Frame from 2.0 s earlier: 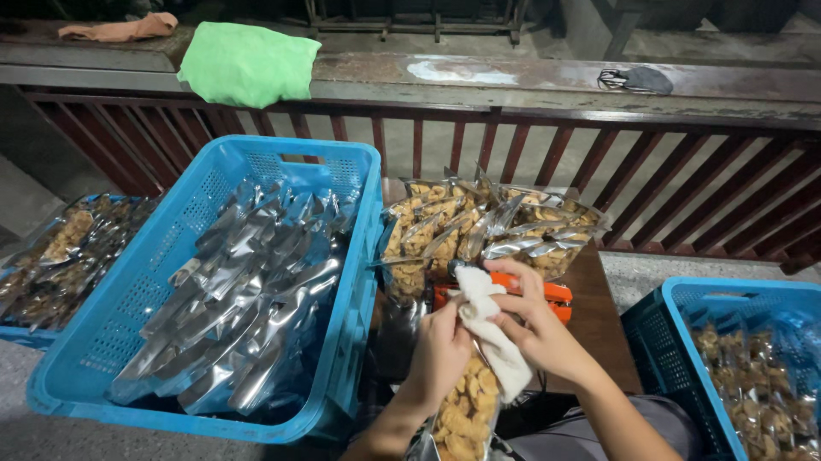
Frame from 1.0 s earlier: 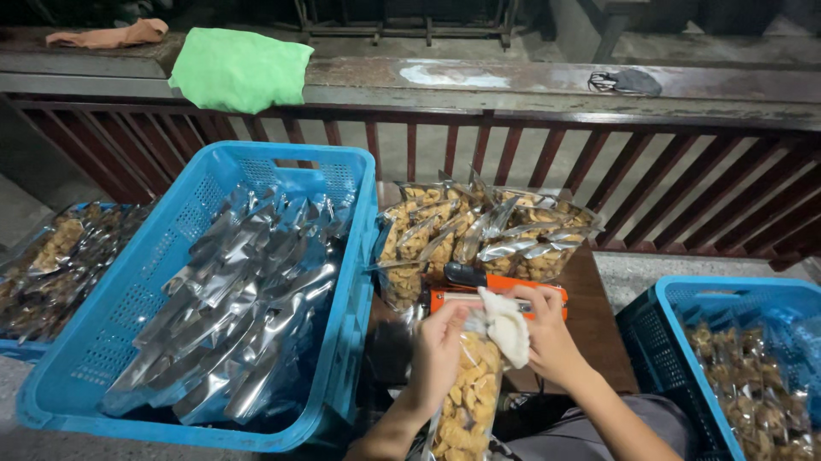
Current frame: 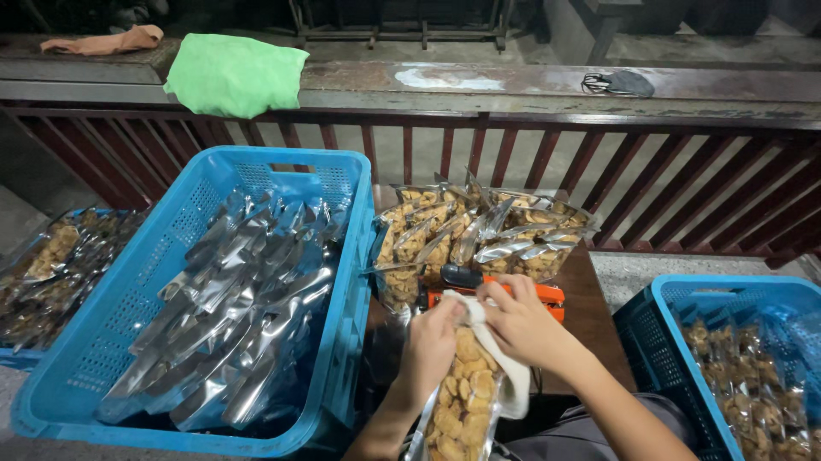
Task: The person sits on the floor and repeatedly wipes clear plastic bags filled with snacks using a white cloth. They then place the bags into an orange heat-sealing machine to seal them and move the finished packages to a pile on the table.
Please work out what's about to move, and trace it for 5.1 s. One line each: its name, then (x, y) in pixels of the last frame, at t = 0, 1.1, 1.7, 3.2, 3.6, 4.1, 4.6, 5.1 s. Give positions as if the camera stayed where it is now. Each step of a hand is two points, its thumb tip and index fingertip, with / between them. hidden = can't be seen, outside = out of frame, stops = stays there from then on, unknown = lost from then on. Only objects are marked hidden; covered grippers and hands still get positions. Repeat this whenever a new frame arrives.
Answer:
white cloth: (500, 352) (448, 346) (437, 319) (488, 377) (560, 387) (613, 348) (598, 346) (536, 340)
clear and silver snack bag: (462, 391) (432, 335) (423, 334) (472, 299) (556, 292) (643, 282) (579, 268) (563, 263)
left hand: (447, 312)/(456, 306) (445, 314)/(441, 300) (425, 319)/(436, 303) (462, 304)/(456, 269) (554, 257)/(552, 240) (613, 257)/(641, 247) (575, 270)/(584, 254) (517, 270)/(515, 269)
right hand: (481, 326)/(477, 308) (473, 372)/(449, 344) (451, 337)/(458, 291) (475, 356)/(497, 312) (604, 355)/(605, 335) (634, 285)/(639, 271) (579, 258)/(586, 247) (548, 287)/(546, 288)

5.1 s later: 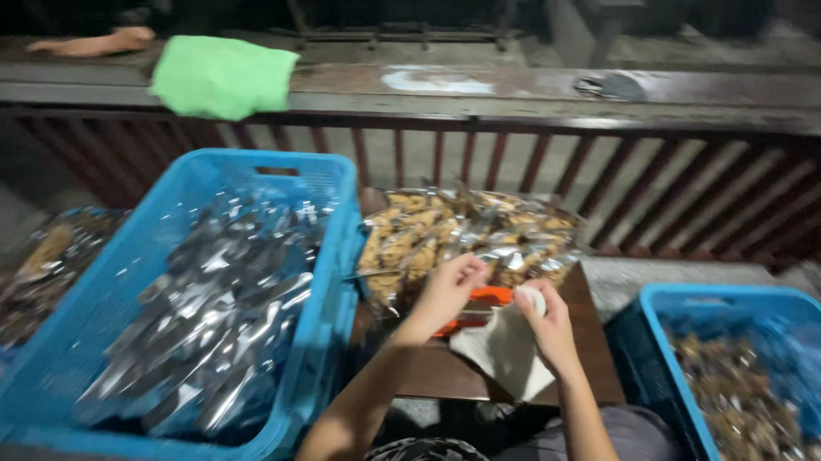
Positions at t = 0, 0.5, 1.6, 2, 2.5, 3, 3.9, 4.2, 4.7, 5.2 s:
white cloth: (508, 348) (373, 363) (449, 335) (447, 351) (459, 362) (453, 409) (464, 372) (471, 371) (458, 372) (464, 375)
clear and silver snack bag: hidden hidden (301, 223) (266, 215) (402, 353) (438, 377) (416, 410) (424, 413) (418, 413) (416, 413)
left hand: (488, 277)/(486, 276) (381, 338)/(379, 327) (322, 224)/(305, 232) (274, 193)/(272, 206) (471, 355)/(455, 346) (426, 308)/(431, 311) (445, 329)/(443, 312) (440, 324)/(446, 315) (425, 329)/(437, 319) (433, 322)/(441, 315)
right hand: (520, 295)/(520, 295) (396, 312)/(408, 307) (478, 304)/(454, 291) (475, 318)/(461, 297) (431, 359)/(429, 325) (477, 365)/(462, 349) (457, 367)/(463, 322) (463, 348)/(458, 321) (459, 349)/(452, 317) (468, 358)/(459, 327)

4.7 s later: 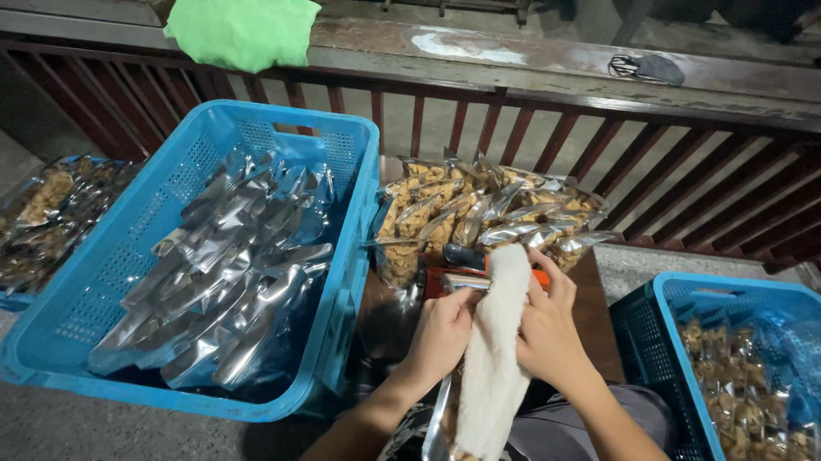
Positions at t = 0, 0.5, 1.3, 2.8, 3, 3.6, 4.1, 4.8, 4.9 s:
white cloth: (496, 348) (502, 352) (528, 332) (523, 333) (537, 352) (492, 332) (486, 354) (480, 356) (491, 359)
clear and silver snack bag: (455, 384) (454, 384) (491, 371) (461, 358) (473, 358) (469, 313) (433, 269) (424, 272) (425, 276)
left hand: (467, 303)/(479, 294) (478, 297)/(485, 290) (483, 309)/(497, 295) (459, 272)/(460, 277) (460, 256)/(460, 260) (470, 310)/(467, 289) (441, 286)/(442, 296) (383, 275)/(414, 248) (378, 269)/(409, 235)
right hand: (498, 325)/(494, 293) (507, 335)/(501, 304) (522, 307)/(528, 273) (526, 320)/(526, 295) (534, 303)/(525, 289) (482, 279)/(488, 255) (476, 332)/(492, 318) (455, 347)/(469, 331) (467, 342)/(475, 330)

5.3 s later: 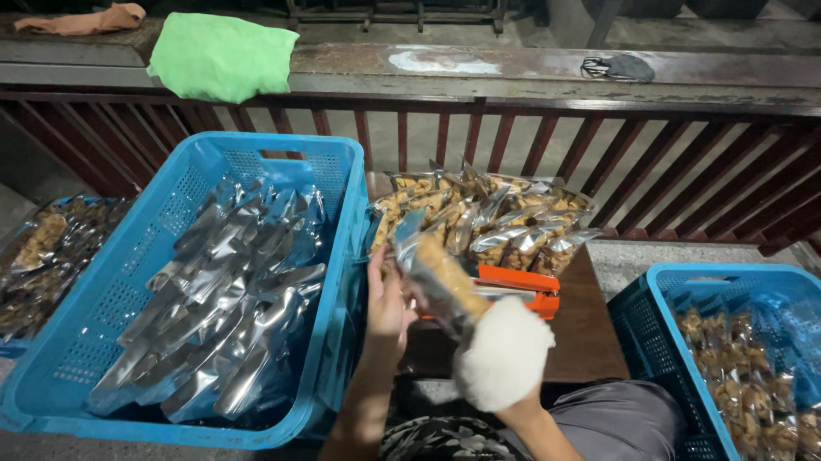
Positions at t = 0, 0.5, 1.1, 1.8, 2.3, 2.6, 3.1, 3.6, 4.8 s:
white cloth: (503, 352) (470, 332) (456, 384) (416, 366) (413, 352) (414, 350) (434, 311) (413, 331) (499, 338)
clear and silver snack bag: (439, 282) (446, 306) (414, 299) (398, 293) (391, 266) (395, 251) (391, 265) stops
left hand: (388, 264)/(395, 248) (419, 306)/(448, 268) (418, 285)/(406, 256) (402, 306)/(380, 285) (399, 278)/(375, 269) (402, 257)/(377, 248) (430, 310)/(420, 293) (372, 284)/(367, 283) (401, 264)/(388, 261)
right hand: (460, 365)/(483, 341) (439, 320)/(444, 289) (472, 367)/(477, 350) (396, 325)/(416, 294) (385, 291)/(406, 261) (394, 307)/(395, 294) (437, 309)/(449, 272) (470, 313)/(439, 290) (475, 318)/(477, 290)

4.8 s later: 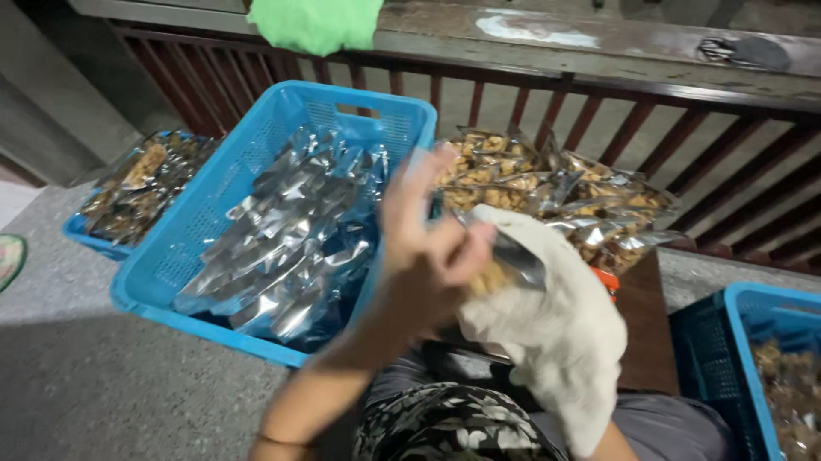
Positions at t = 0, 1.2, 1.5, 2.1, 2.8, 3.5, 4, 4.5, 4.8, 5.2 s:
white cloth: (558, 320) (561, 322) (556, 333) (562, 321) (570, 330) (537, 331) (577, 333) (546, 330) (532, 328) (555, 303)
clear and silver snack bag: (494, 262) (507, 362) (513, 373) (514, 367) (514, 365) (518, 377) (521, 360) (509, 343) (516, 339) (519, 284)
left hand: (480, 225)/(467, 221) (540, 284)/(538, 272) (537, 286)/(554, 273) (537, 281)/(548, 275) (525, 283)/(538, 271) (534, 304)/(535, 286) (521, 280)/(523, 268) (504, 287)/(502, 277) (519, 307)/(516, 283) (529, 303)/(520, 266)
right hand: (536, 296)/(542, 270) (561, 309)/(566, 278) (576, 314)/(558, 280) (566, 318)/(564, 277) (590, 315)/(585, 283) (551, 316)/(545, 290) (602, 330)/(603, 305) (541, 337)/(539, 324) (521, 326)/(540, 286) (533, 295)/(559, 258)

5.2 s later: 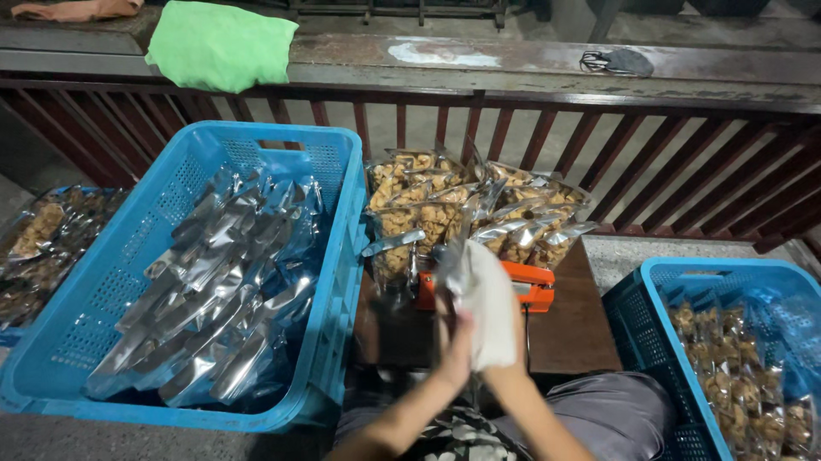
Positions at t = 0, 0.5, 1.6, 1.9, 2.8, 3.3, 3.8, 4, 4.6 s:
white cloth: (491, 307) (470, 307) (450, 334) (461, 347) (461, 385) (461, 385) (414, 371) (415, 379) (422, 392)
clear and silver snack bag: (455, 295) (427, 275) (414, 273) (446, 308) (435, 323) (403, 296) (397, 257) (392, 258) (407, 238)
left hand: (467, 312)/(455, 276) (443, 314)/(430, 283) (374, 267)/(420, 254) (444, 299)/(451, 264) (419, 303)/(440, 280) (413, 300)/(390, 286) (401, 261)/(369, 248) (398, 263)/(368, 258) (416, 245)/(392, 248)
right hand: (470, 303)/(488, 263) (447, 318)/(468, 270) (453, 367)/(447, 320) (463, 298)/(467, 256) (459, 347)/(459, 303) (407, 307)/(415, 280) (400, 355)/(403, 334) (401, 368)/(403, 351) (406, 382)/(408, 370)

